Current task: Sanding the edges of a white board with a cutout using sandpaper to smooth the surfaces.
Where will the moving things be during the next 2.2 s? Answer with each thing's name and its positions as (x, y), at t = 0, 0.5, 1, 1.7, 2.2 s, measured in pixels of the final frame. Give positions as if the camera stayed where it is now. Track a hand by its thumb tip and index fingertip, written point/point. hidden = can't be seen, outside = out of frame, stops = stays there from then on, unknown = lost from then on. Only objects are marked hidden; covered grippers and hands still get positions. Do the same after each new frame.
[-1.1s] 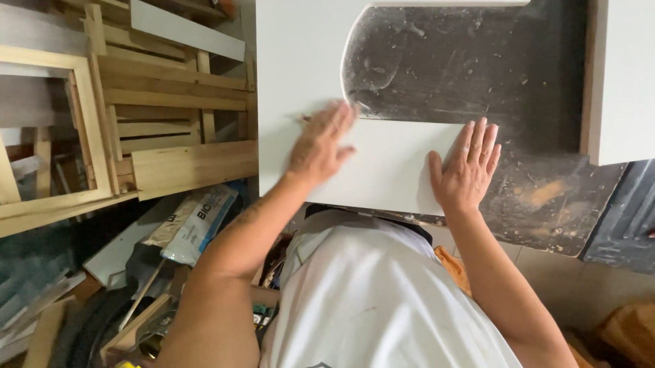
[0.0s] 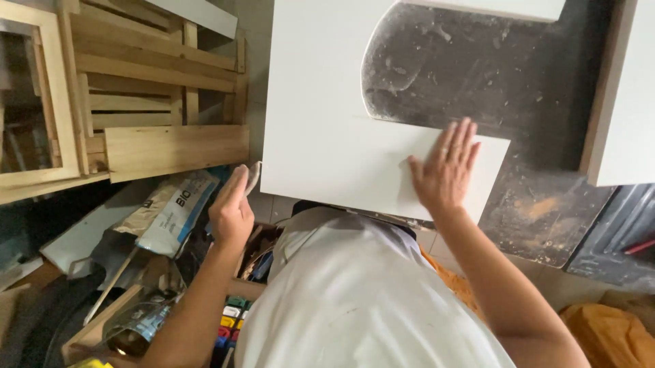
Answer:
folded reddish-brown sandpaper: (254, 177) (262, 160) (293, 105) (279, 119) (514, 194)
left hand: (243, 188)/(246, 171) (248, 167)/(258, 150) (278, 130)/(292, 113) (273, 111)/(267, 102) (309, 88)/(293, 74)
right hand: (405, 156)/(447, 123) (339, 101)/(340, 53) (369, 137)/(383, 101) (412, 173)/(425, 156) (511, 199)/(529, 198)

